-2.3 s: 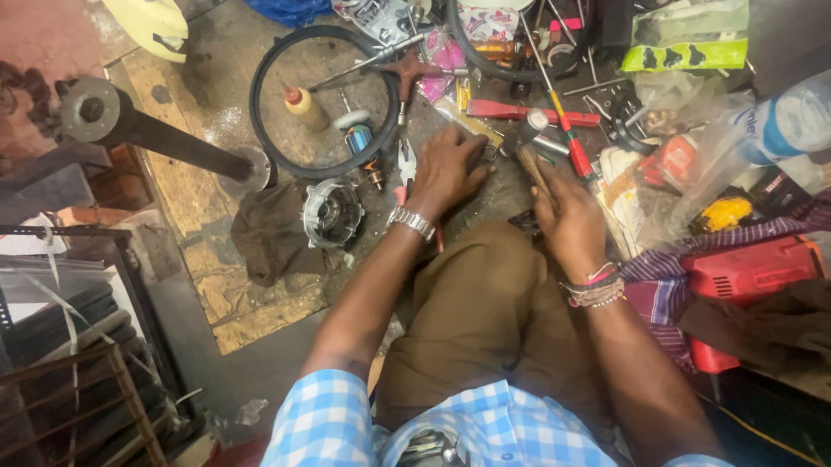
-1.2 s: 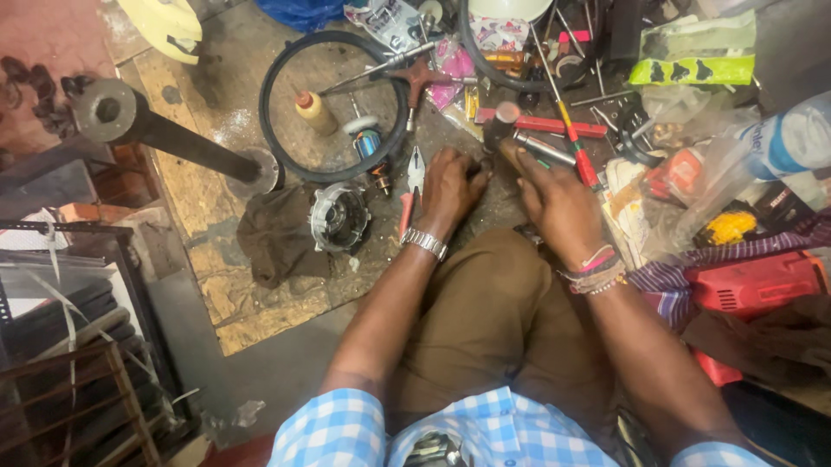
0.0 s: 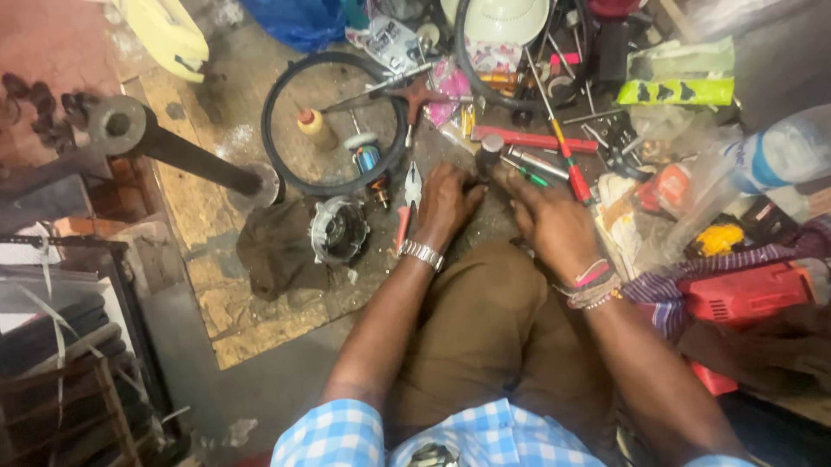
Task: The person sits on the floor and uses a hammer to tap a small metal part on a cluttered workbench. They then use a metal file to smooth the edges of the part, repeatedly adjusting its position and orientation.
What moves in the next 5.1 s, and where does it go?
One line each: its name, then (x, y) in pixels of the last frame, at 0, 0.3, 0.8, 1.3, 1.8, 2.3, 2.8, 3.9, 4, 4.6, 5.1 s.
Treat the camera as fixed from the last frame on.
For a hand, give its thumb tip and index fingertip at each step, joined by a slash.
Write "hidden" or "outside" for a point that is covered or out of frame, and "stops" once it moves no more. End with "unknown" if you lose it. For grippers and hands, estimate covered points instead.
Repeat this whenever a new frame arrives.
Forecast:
ball-peen hammer with wooden handle: (504, 179) (503, 176) (503, 161) (532, 179) (538, 196) (523, 177) (508, 173) (563, 235) (562, 240) (545, 229) (517, 211)
small metal ring: (478, 183) (479, 181) (481, 175) (481, 181) (484, 179) (487, 177) (485, 182) (492, 177) (491, 178) (496, 177) (472, 178)
left hand: (482, 189)/(472, 180) (483, 188)/(472, 179) (480, 187)/(469, 182) (481, 191)/(467, 181) (489, 192)/(471, 168) (487, 192)/(477, 172) (487, 191)/(478, 181) (493, 193)/(478, 169) (497, 195)/(478, 170) (497, 190)/(489, 169) (470, 187)/(468, 169)
right hand: (516, 205)/(509, 172) (514, 201)/(509, 169) (516, 199)/(515, 166) (541, 211)/(547, 180) (546, 226)/(555, 198) (532, 206)/(536, 176) (518, 205)/(520, 176) (568, 267)/(579, 238) (568, 275)/(576, 244) (562, 251)/(560, 221) (542, 209)/(548, 190)

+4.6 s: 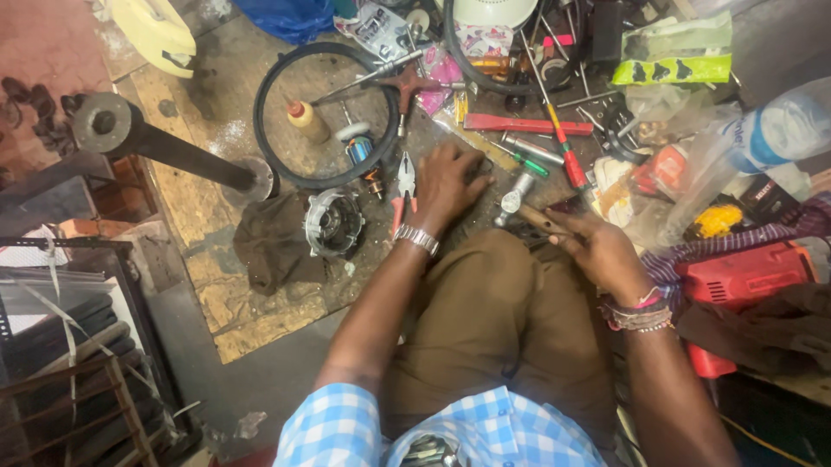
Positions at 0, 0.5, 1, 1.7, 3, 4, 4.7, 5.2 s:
ball-peen hammer with wooden handle: (535, 218) (502, 201) stops
long screwdriver with red, green and yellow handle: (553, 117) (551, 114) (557, 148) (531, 193) (528, 199) (544, 147) (496, 130) (452, 132)
small metal ring: (486, 166) (462, 168) (457, 161) (456, 159) stops
left hand: (488, 180)/(479, 158) (461, 177)/(458, 158) (459, 172)/(456, 158) (456, 169)/(451, 153) (457, 169)/(448, 155) (455, 164)/(447, 154) stops
right hand: (552, 239)/(550, 209) (533, 197)/(539, 178) (580, 185)/(579, 158) (552, 218)/(557, 199) (550, 222)/(551, 204) (571, 161)/(561, 145) (527, 115)/(533, 110) (414, 43)/(448, 66)

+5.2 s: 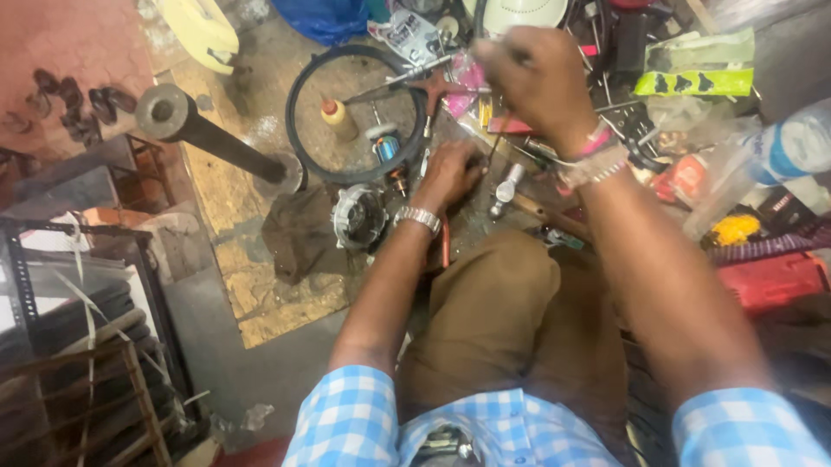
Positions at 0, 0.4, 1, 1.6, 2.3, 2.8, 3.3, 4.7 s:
ball-peen hammer with wooden handle: (532, 206) (532, 206) (532, 206) (532, 206) (537, 183) (523, 155) (517, 159) (530, 149)
long screwdriver with red, green and yellow handle: (500, 134) (511, 134) (527, 135) (591, 122) (583, 119) stops
right hand: (475, 46)/(502, 70) (455, 103)/(465, 119) (526, 108)/(537, 96) (613, 185)/(603, 166) (546, 212)/(550, 180) (529, 189)/(530, 158) (527, 193)/(526, 163) (537, 181)/(542, 153)

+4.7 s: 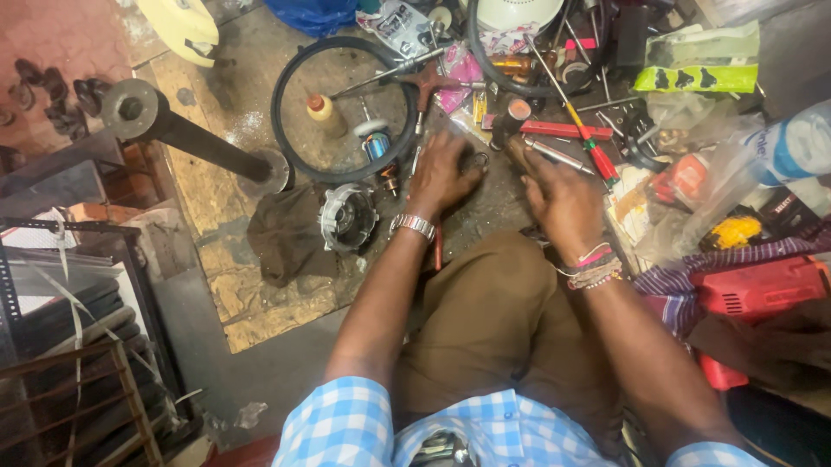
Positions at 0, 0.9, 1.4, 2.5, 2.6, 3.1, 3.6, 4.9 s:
ball-peen hammer with wooden handle: (517, 148) (509, 150) (518, 153) (522, 155) (522, 153) (517, 151) (507, 154) (507, 163)
left hand: (478, 172)/(467, 150) (476, 170)/(472, 149) (480, 176)/(480, 142) (481, 175)/(476, 146) (484, 176)/(475, 149) (482, 176)/(476, 156) (490, 173)/(469, 135) (488, 177)/(470, 130)
right hand: (527, 180)/(531, 150) (521, 185)/(519, 157) (527, 189)/(531, 159) (533, 188)/(536, 159) (532, 187)/(535, 158) (528, 186)/(531, 155) (521, 190)/(518, 159) (522, 194)/(519, 167)

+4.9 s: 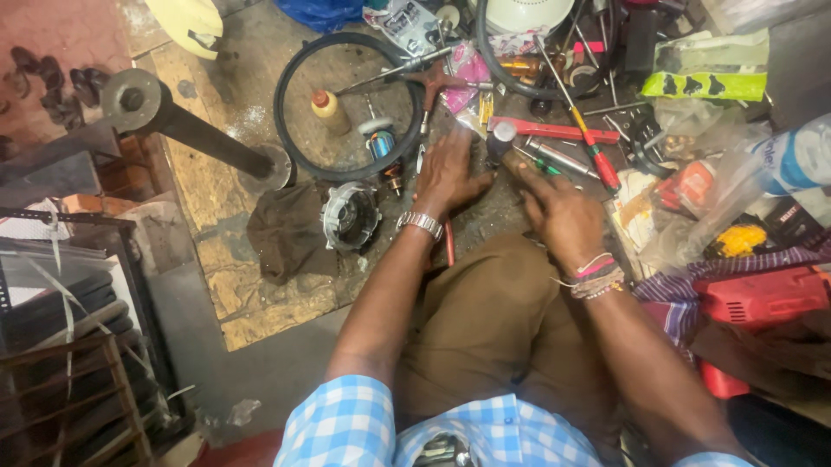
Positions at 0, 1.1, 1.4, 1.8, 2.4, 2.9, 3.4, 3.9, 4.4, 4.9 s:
left hand: (491, 178)/(474, 130) (485, 172)/(476, 132) (478, 171)/(477, 141) (478, 172)/(482, 145) (479, 171)/(480, 148) (479, 172)/(479, 142) (482, 174)/(483, 145) (488, 170)/(483, 154) (488, 170)/(484, 151) (488, 175)/(479, 142)

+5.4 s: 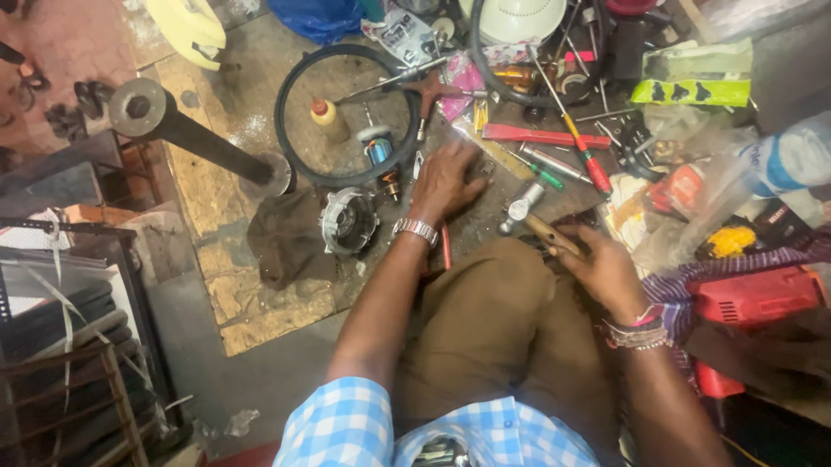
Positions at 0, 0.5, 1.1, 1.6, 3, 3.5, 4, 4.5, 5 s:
ball-peen hammer with wooden handle: (543, 228) (536, 206) (543, 208) stops
small metal ring: (478, 169) (473, 148) (466, 142) hidden hidden hidden hidden hidden hidden
round silver motor housing: (349, 221) (349, 221) (349, 221) (349, 221) (505, 139) (523, 151) stops
blue motor armature with white fan: (378, 152) (378, 152) (378, 152) (373, 148) (357, 156) (368, 141) (378, 128) (368, 141) (396, 175)
left hand: (488, 181)/(479, 155) (474, 152)/(469, 148) (465, 144)/(459, 156) (386, 173)/(386, 163) (501, 186)/(490, 100) (396, 128)/(358, 102) (391, 136)/(347, 99) (354, 129)/(323, 96) (406, 195)/(383, 147)
right hand: (557, 252)/(562, 227) (557, 223)/(558, 197) (449, 264)/(448, 248) (455, 269)/(453, 257) (450, 276)/(448, 264) (454, 274)/(452, 262) (453, 269)/(451, 256) (430, 228)/(439, 205) (390, 234)/(393, 234)

